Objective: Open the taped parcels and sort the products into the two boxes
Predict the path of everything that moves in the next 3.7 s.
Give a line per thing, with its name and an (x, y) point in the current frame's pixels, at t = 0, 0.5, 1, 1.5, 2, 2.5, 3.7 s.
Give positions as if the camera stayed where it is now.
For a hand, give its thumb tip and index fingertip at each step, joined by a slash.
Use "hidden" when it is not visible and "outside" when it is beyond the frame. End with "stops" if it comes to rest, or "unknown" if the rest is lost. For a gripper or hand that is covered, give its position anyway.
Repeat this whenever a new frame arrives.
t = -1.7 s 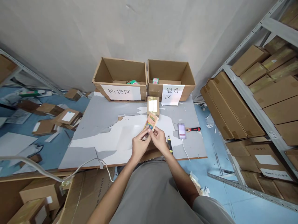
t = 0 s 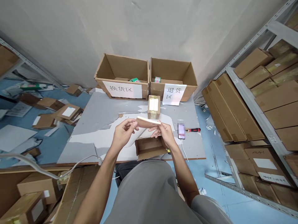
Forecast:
pink picture booklet: (148, 123) (146, 140) (148, 128) (168, 81) stops
white wrapping sheet: (133, 138) (133, 138) (133, 138) (133, 138) (140, 131) (136, 124) (151, 145)
left hand: (140, 121)/(139, 119) (141, 139)/(139, 134) (143, 123)/(142, 120) (140, 91)/(137, 85) (136, 140)/(130, 132) (132, 126)/(133, 123) (143, 149)/(142, 145)
right hand: (158, 119)/(150, 127) (150, 141)/(149, 133) (152, 125)/(152, 118) (165, 96)/(165, 92) (150, 130)/(148, 128) (136, 126)/(142, 115) (155, 146)/(151, 147)

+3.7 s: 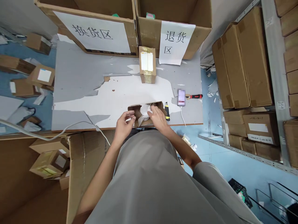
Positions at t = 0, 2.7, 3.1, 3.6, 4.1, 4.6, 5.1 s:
open small cardboard box: (145, 114) (189, 160) hidden hidden hidden hidden hidden
taped parcel with white label: (148, 65) (148, 65) (148, 65) (148, 65) (148, 65) (135, 88) (134, 109)
left hand: (136, 116)/(134, 112) (169, 144)/(169, 141) (143, 125)/(144, 119) (112, 96)/(116, 89) (112, 96)/(114, 93) (121, 109)/(118, 104) (124, 118)/(122, 109)
right hand: (150, 113)/(146, 114) (198, 157)/(194, 156) (167, 122)/(166, 122) (143, 85)/(148, 83) (139, 75)/(148, 72) (142, 104)/(145, 96) (144, 117)/(151, 103)

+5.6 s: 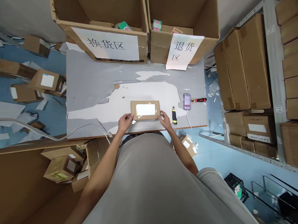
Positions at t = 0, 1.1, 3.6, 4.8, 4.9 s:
left hand: (133, 115)/(131, 115) (134, 115)/(133, 114) (141, 121)/(141, 116) (137, 123)/(135, 121) (138, 125)/(135, 121)

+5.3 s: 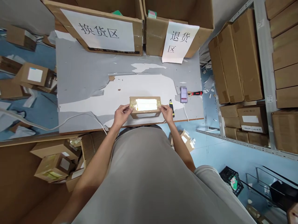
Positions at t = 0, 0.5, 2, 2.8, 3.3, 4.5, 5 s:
yellow and black utility knife: (171, 108) (171, 105) (140, 109) (139, 109) (164, 105) (167, 107) (168, 109)
left hand: (134, 108)/(131, 106) (134, 111)/(130, 109) (137, 112)/(138, 108) (137, 112)/(138, 108) (136, 111)/(136, 108) (135, 112)/(134, 108) (132, 111)/(129, 108)
right hand: (159, 107)/(158, 106) (167, 106)/(167, 106) (140, 111)/(141, 109) (143, 108)/(143, 109) (168, 104)/(165, 106) (167, 109)/(166, 109) (166, 108)/(163, 107)

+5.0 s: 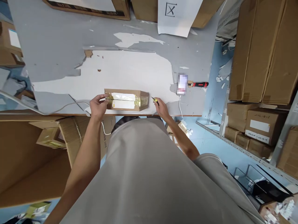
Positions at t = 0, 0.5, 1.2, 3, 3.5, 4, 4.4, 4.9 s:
yellow and black utility knife: (156, 103) (144, 98) (134, 99) hidden (112, 107) (145, 107) (144, 103) (139, 97)
left hand: (111, 100)/(108, 96) (110, 101)/(108, 97) (116, 91)/(117, 89) (113, 90)/(114, 88) (113, 92)/(112, 91) (120, 92)/(121, 87) (136, 98)/(138, 94) (137, 98)/(140, 94)
right hand: (155, 101)/(152, 99) (139, 96)/(137, 95) (131, 101)/(135, 96) unknown

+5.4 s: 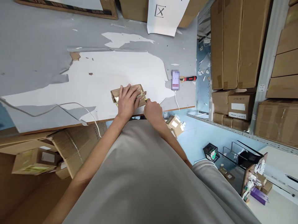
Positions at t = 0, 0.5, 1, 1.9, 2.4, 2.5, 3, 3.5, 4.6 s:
taped parcel with white label: (129, 97) (129, 97) (128, 96) (129, 98) (129, 96) (129, 98) (119, 100) (125, 100) (134, 99)
yellow and black utility knife: (146, 101) (146, 100) (147, 102) (147, 100) (146, 96) (147, 98) (150, 98) (148, 99) (125, 101)
left hand: (142, 96)/(143, 94) (141, 95)/(142, 93) (140, 96)/(141, 93) (140, 97)/(141, 94) (141, 96)/(142, 93) (141, 96)/(142, 93) (123, 101)/(125, 95) (116, 104)/(109, 97) (121, 102)/(120, 99)
right hand: (148, 105)/(147, 103) (148, 105)/(147, 102) (148, 106)/(147, 104) (149, 106)/(147, 104) (148, 103)/(146, 97) (148, 103)/(147, 98) (149, 95)/(146, 96) (146, 95)/(144, 98) (129, 103)/(126, 102)

